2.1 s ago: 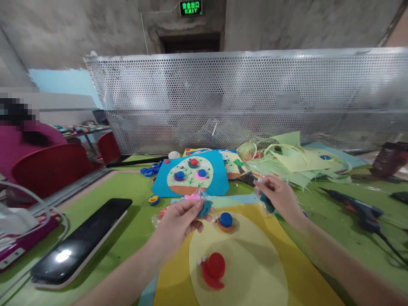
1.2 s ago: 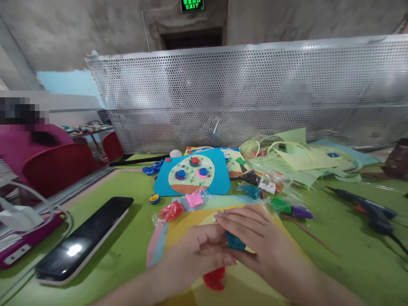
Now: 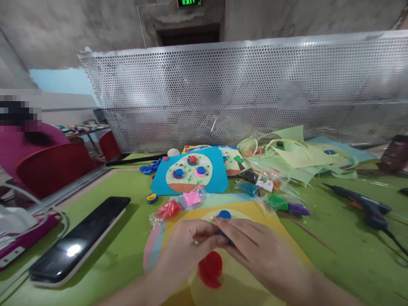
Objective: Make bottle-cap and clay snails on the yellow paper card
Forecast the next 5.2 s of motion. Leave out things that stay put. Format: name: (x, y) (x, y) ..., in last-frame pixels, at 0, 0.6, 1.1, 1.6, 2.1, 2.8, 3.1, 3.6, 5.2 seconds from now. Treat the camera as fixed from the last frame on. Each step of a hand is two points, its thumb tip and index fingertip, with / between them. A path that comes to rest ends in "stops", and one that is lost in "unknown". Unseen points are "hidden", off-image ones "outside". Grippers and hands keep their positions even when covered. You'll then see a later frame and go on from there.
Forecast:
teal clay lump: (223, 235) (226, 231) (232, 228) (237, 225) (233, 224) (248, 236) (255, 204) (235, 207) (233, 232)
tiny teal clay bit: hidden hidden hidden (201, 223) (193, 210) (184, 193) (180, 186) hidden (184, 228)
left hand: (226, 239)/(230, 243) (217, 235)/(218, 222) (216, 239)/(210, 257) (214, 230)/(200, 234) (204, 215)/(213, 213) (216, 238)/(219, 247) (185, 195)/(188, 183) (184, 200)/(188, 202) (239, 267)/(235, 214)
right hand: (228, 239)/(217, 226) (227, 232)/(221, 226) (223, 238)/(224, 244) (226, 227)/(229, 230) (226, 232)/(222, 226) (227, 227)/(237, 249) (241, 200)/(241, 213) (233, 208)/(229, 212) (218, 243)/(214, 213)

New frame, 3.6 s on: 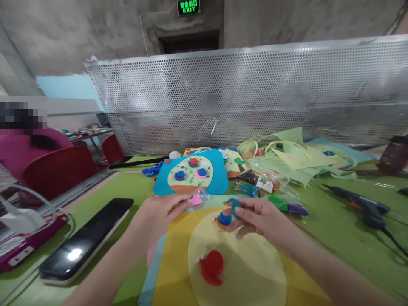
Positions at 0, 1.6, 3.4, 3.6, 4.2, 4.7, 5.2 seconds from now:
teal clay lump: (235, 207) (233, 230) (194, 196) (199, 201) hidden hidden hidden
left hand: (186, 200)/(189, 203) (239, 264)/(234, 213) (202, 200)/(204, 197) (199, 199)/(205, 199) (220, 226)/(229, 222) (256, 294)/(236, 219) outside/(239, 227)
right hand: (233, 208)/(228, 212) (219, 241)/(215, 213) (211, 221)/(195, 212) (215, 194)/(208, 182) (221, 186)/(203, 199) (235, 194)/(208, 193) (234, 197)/(206, 197)

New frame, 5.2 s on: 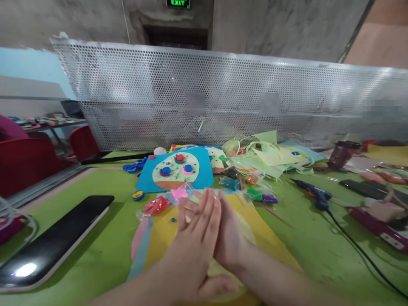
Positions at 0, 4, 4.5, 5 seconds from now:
teal clay lump: hidden (226, 219) (222, 210) (216, 218)
right hand: (219, 189)/(193, 189) (237, 179)/(215, 176) (215, 184)/(202, 186) (211, 189)/(201, 186)

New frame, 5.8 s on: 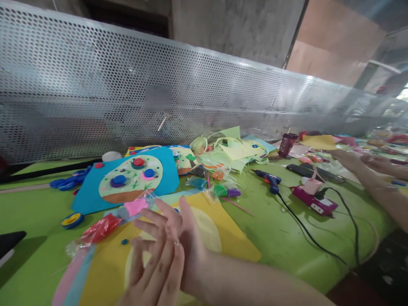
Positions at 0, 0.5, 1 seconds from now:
teal clay lump: (170, 244) (180, 242) hidden
left hand: (165, 279)/(185, 248) (179, 291)/(183, 248) outside/(185, 234)
right hand: (183, 202)/(152, 200) (194, 188)/(168, 187) (193, 185)/(163, 188)

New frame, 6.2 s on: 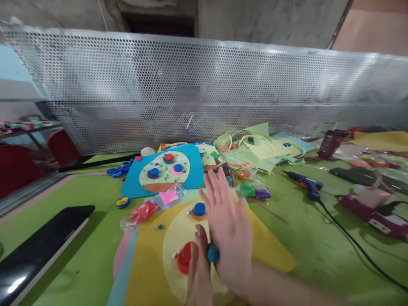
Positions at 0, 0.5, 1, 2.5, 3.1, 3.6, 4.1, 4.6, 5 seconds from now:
teal clay lump: (213, 253) (210, 244) (207, 238) (169, 216) (186, 203) (210, 239) (214, 248) hidden hidden
blue bottle cap with glue marks: hidden hidden hidden hidden hidden hidden (156, 177) (188, 232) (185, 251)

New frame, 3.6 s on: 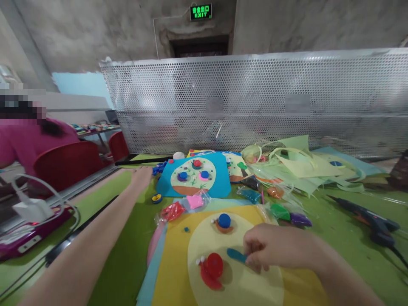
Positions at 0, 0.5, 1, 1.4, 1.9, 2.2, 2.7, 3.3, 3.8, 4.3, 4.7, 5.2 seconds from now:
teal clay lump: (237, 254) (243, 266) hidden hidden hidden hidden hidden hidden hidden hidden hidden hidden
blue bottle cap with glue marks: hidden (187, 180) (221, 242) (217, 259) (217, 257) (218, 268) (208, 282) (218, 276) (222, 276) (229, 278) (225, 270) (222, 268)
left hand: (161, 173)/(160, 168) (185, 188)/(186, 185) (223, 256)/(225, 257) (230, 289)/(213, 266) (233, 278)/(215, 244) (242, 291)/(218, 247) (230, 279)/(204, 260) (223, 281)/(206, 290) (218, 289)/outside (213, 272)/(215, 282) (216, 285)/(214, 265) (218, 282)/(213, 267)
right hand: (252, 262)/(256, 270) (219, 228)/(217, 201) (221, 238)/(212, 258) (213, 229)/(222, 280) (218, 218)/(219, 291) (216, 221)/(204, 259) (201, 246)/(211, 287) (201, 235)/(220, 289) (221, 255)/outside (228, 247)/(215, 275) (231, 244)/(214, 284) (219, 263)/(218, 269)

